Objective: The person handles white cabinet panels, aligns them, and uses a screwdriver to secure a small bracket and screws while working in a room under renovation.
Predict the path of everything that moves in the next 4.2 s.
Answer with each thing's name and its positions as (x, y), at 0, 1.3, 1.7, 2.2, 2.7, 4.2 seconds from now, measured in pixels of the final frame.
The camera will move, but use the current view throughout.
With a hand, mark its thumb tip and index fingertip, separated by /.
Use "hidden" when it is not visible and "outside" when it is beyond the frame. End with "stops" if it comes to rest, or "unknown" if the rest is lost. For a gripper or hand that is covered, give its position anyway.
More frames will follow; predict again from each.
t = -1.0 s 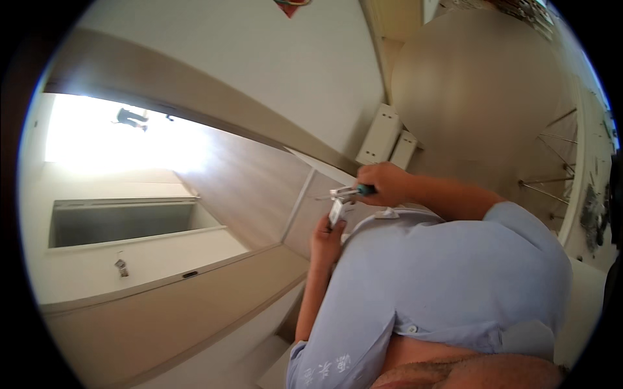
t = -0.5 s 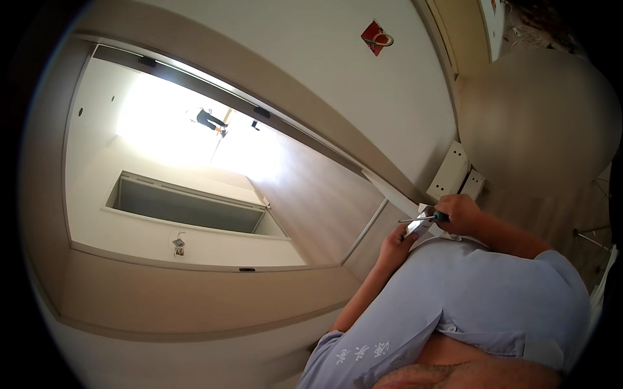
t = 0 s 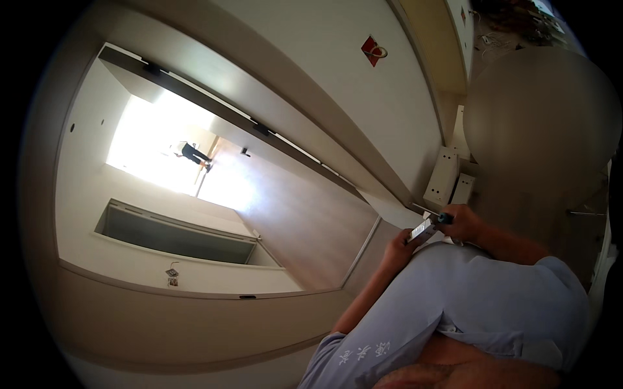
teal-handled screwdriver: (440, 220) (602, 123) hidden (587, 79) (571, 39) hidden
small white rectangular bracket: (422, 230) (518, 156) (531, 108) (536, 68) (537, 58) (571, 43)
cigarette: hidden (559, 144) (482, 42) (505, 62) stops
left hand: (419, 240)/(415, 233) (516, 158)/(513, 164) (512, 110)/(510, 113) (534, 67)/(532, 71) (535, 55)/(533, 61) (570, 41)/(571, 41)
right hand: (439, 229)/(443, 224) (594, 124)/(593, 123) unknown

